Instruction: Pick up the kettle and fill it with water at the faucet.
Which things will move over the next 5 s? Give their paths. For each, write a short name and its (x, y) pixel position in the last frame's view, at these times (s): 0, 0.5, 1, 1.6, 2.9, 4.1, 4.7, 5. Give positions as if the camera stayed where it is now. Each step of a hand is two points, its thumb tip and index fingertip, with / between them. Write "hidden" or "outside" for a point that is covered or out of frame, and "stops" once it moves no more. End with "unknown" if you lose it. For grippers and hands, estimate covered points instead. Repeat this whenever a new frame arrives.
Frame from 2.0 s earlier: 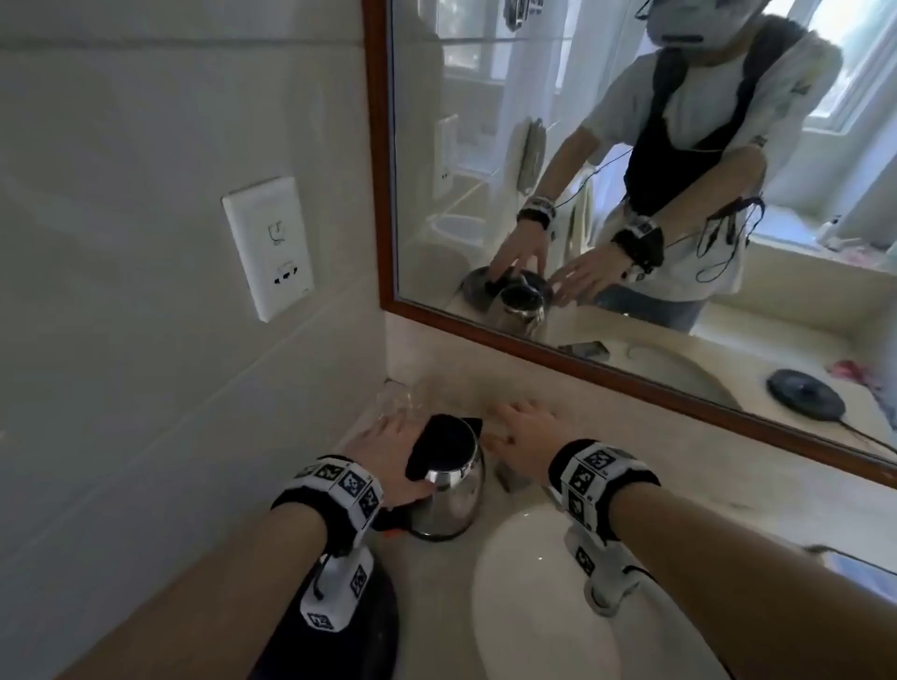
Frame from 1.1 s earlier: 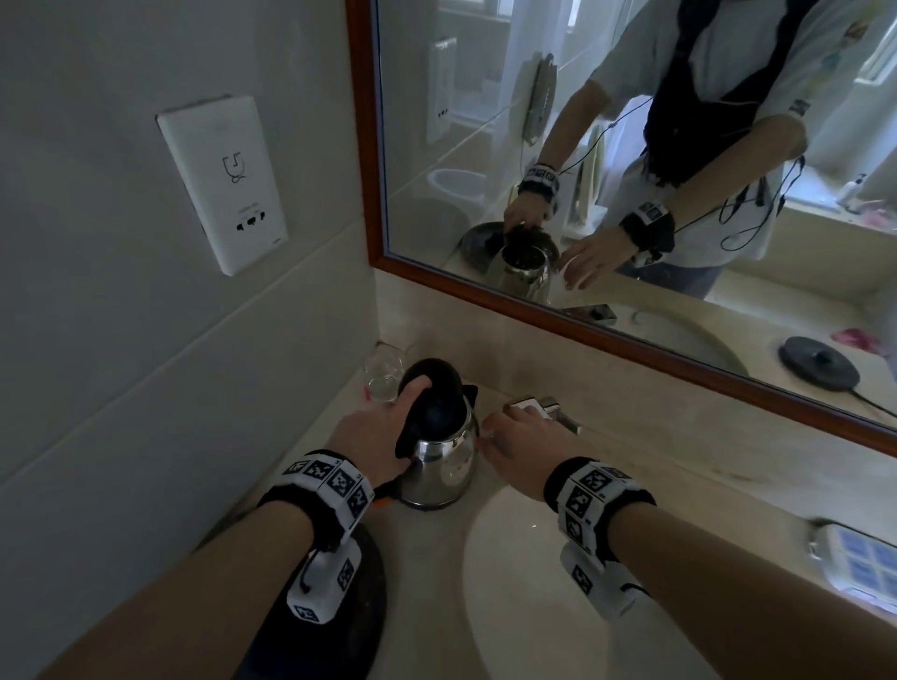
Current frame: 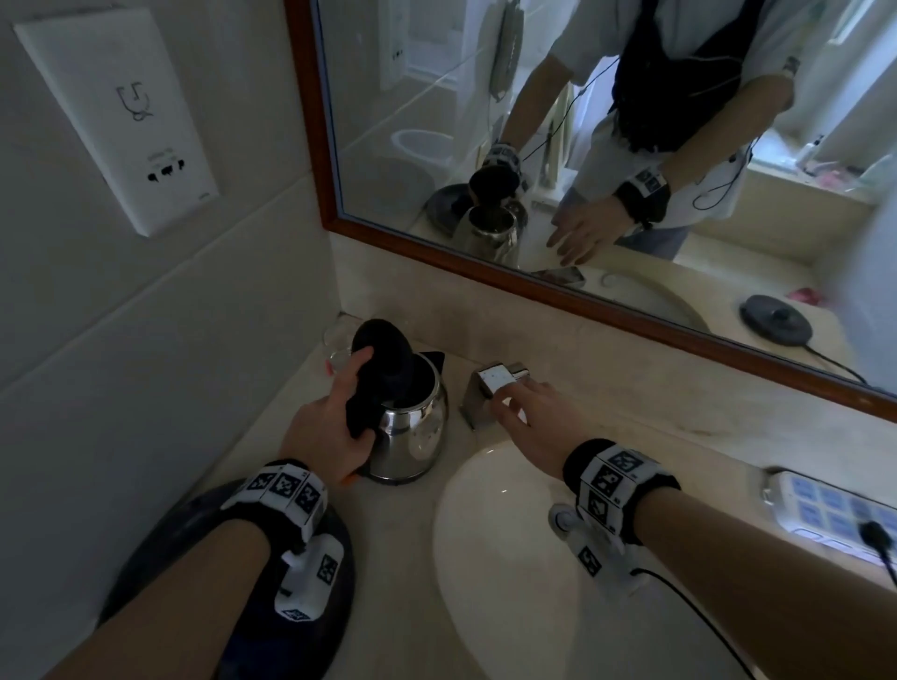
steel electric kettle with black lid and handle: (402, 421) (477, 488) (589, 567) (550, 515) (542, 483) stops
left hand: (367, 425)/(368, 344) (432, 479)/(437, 385) (546, 552)/(575, 470) (516, 516)/(530, 443) (504, 483)/(506, 411) (502, 482)/(497, 410) stops
right hand: (499, 400)/(497, 405) (577, 393)/(571, 398) (597, 412)/(597, 399) (543, 393)/(539, 394) stops

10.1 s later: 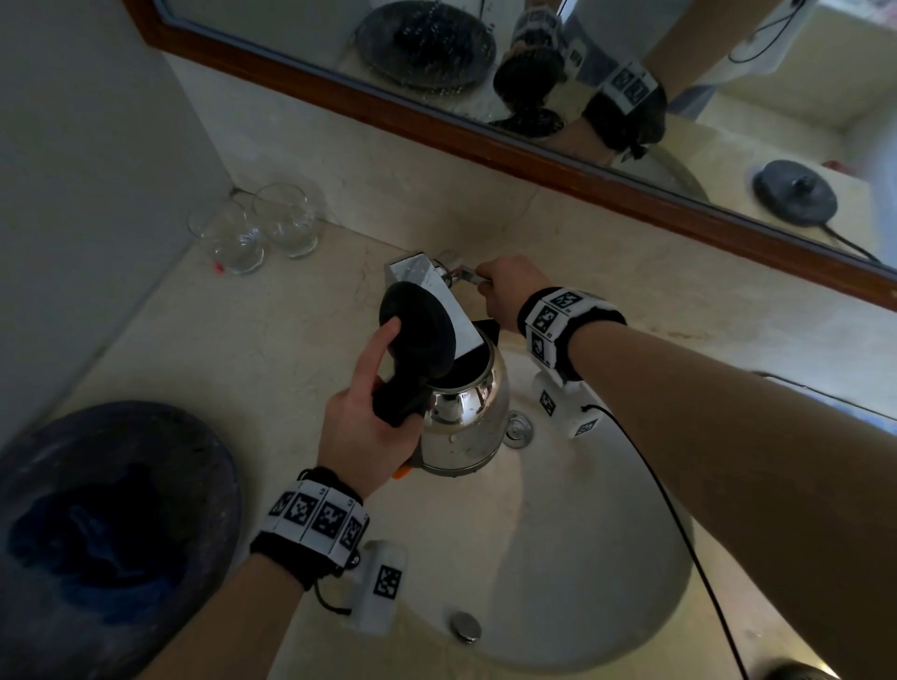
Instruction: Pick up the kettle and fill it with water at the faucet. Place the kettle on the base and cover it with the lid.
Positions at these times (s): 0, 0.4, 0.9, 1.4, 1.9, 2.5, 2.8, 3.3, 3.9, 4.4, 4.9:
steel electric kettle with black lid and handle: (455, 405) (456, 406) (454, 406) (455, 406) (455, 407) (456, 407) (455, 407) (457, 406) (460, 416) (491, 466) (516, 492)
left hand: (415, 407)/(392, 318) (414, 408)/(392, 321) (411, 407)/(387, 317) (413, 408)/(392, 318) (418, 408)/(395, 318) (415, 409)/(394, 320) (416, 408)/(397, 319) (420, 408)/(397, 319) (418, 419)/(410, 333) (444, 461)/(449, 377) (456, 491)/(505, 428)
right hand: (487, 287)/(483, 287) (485, 285)/(480, 285) (486, 286)/(482, 286) (486, 286)/(482, 287) (484, 286)/(480, 287) (485, 287)/(480, 286) (485, 285)/(481, 288) (485, 288)/(481, 288) (496, 303)/(489, 301) (545, 417)/(519, 398) (575, 446)/(558, 420)

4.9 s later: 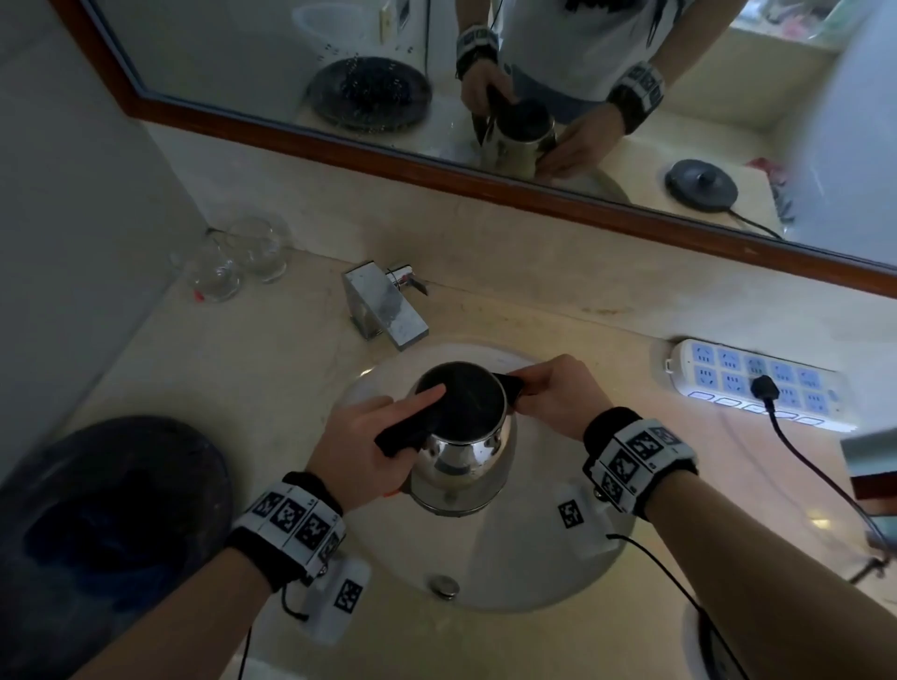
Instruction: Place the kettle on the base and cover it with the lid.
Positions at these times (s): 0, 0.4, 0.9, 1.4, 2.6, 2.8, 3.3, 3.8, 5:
steel electric kettle with black lid and handle: (461, 442) (506, 436) (707, 489) (831, 611) (801, 656) (804, 653) (795, 646) (775, 644) (775, 644)
left hand: (409, 443)/(443, 386) (462, 440)/(488, 394) (767, 404)/(730, 418) outside/(894, 595) outside outside outside/(896, 679) outside outside
right hand: (511, 403)/(496, 384) (590, 418)/(568, 388) (894, 548)/outside outside outside outside outside outside outside

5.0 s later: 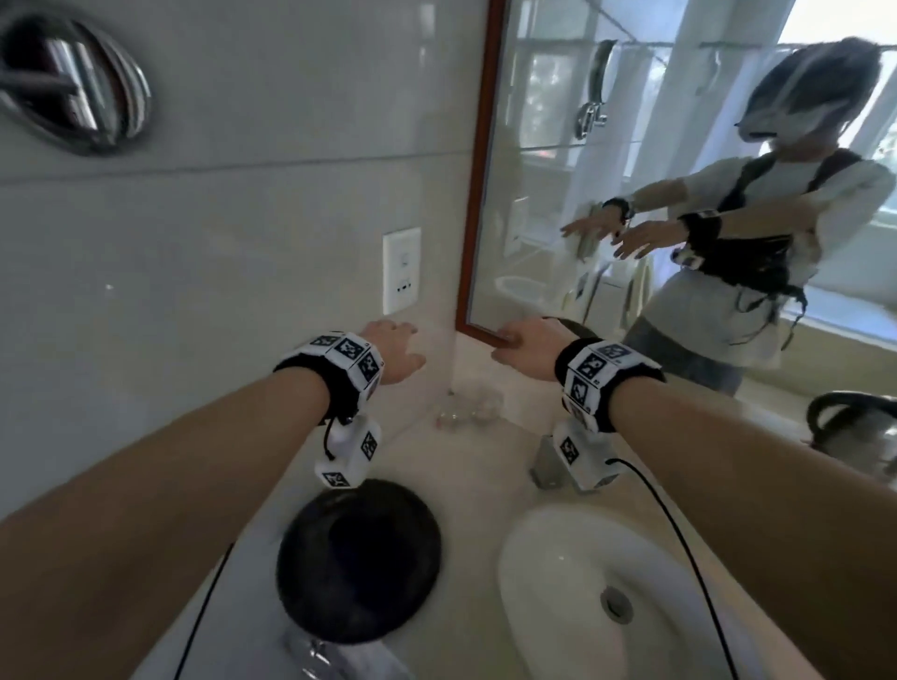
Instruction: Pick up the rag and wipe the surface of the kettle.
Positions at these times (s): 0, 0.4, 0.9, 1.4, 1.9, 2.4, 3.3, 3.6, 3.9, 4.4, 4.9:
steel electric kettle with black lid and handle: (858, 437) (858, 437) (858, 437) (858, 437) (858, 437) (858, 437) (858, 437) outside outside outside outside
dark blue rag: (364, 554) (364, 554) (349, 551) (359, 518) (507, 421) (769, 478) outside outside outside outside outside
left hand: (422, 353)/(410, 324) (343, 445)/(338, 417) (326, 548)/(333, 520) (342, 512)/(356, 484) (473, 400)/(490, 374) (708, 445)/(739, 418) outside outside outside outside outside
right hand: (491, 350)/(501, 337) (389, 430)/(401, 413) (352, 569)/(356, 520) (381, 520)/(372, 502) (523, 417)/(518, 402) (801, 475)/(789, 450) outside outside outside outside outside

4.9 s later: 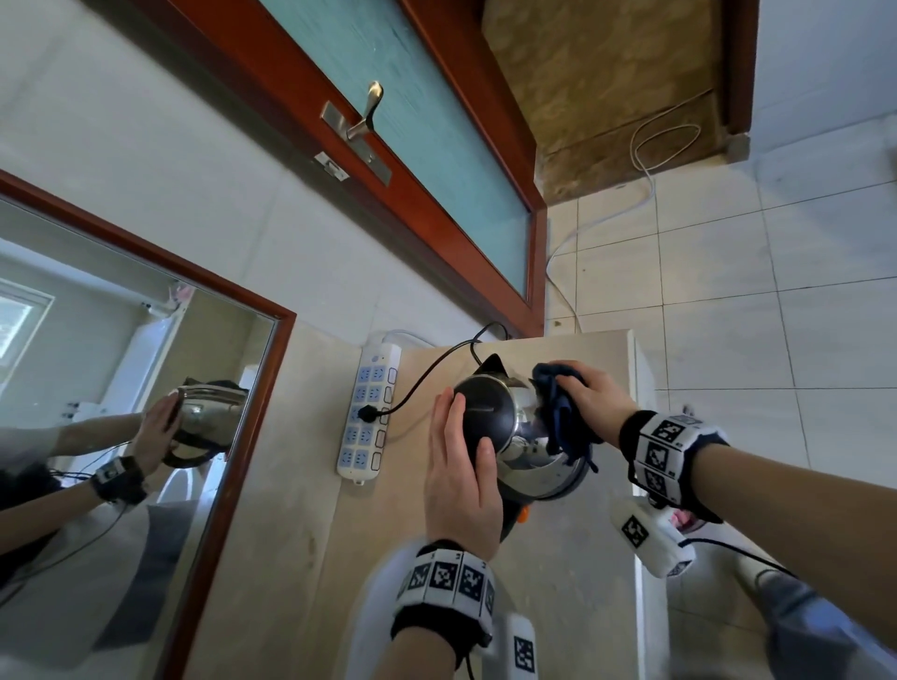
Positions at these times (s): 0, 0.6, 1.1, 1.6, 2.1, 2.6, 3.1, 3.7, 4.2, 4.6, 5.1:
steel electric kettle with black lid and handle: (516, 435) (509, 431) (513, 427) (514, 426) (506, 432) (513, 434) (512, 432) (504, 442) (505, 452) (505, 452) (513, 434)
dark blue rag: (563, 409) (570, 449) (541, 515) (538, 528) (551, 440) (556, 416) (568, 426) (559, 410) (529, 384) (540, 389) (543, 389)
left hand: (483, 439)/(460, 392) (488, 436)/(456, 395) (493, 438)/(462, 392) (486, 440)/(464, 393) (492, 438)/(465, 391) (487, 439)/(465, 392) (489, 440)/(465, 393) (466, 465)/(450, 456) (435, 467)/(462, 472) (430, 467)/(460, 485) (425, 463)/(449, 474)
right hand: (559, 375)/(542, 364) (578, 420)/(577, 400) (545, 504)/(559, 483) (524, 521)/(529, 504) (549, 408)/(552, 391) (548, 367)/(533, 354) (558, 376)/(545, 372) (552, 372)/(549, 364) (516, 352)/(507, 356) (517, 354)/(505, 359) (521, 360)/(512, 363)

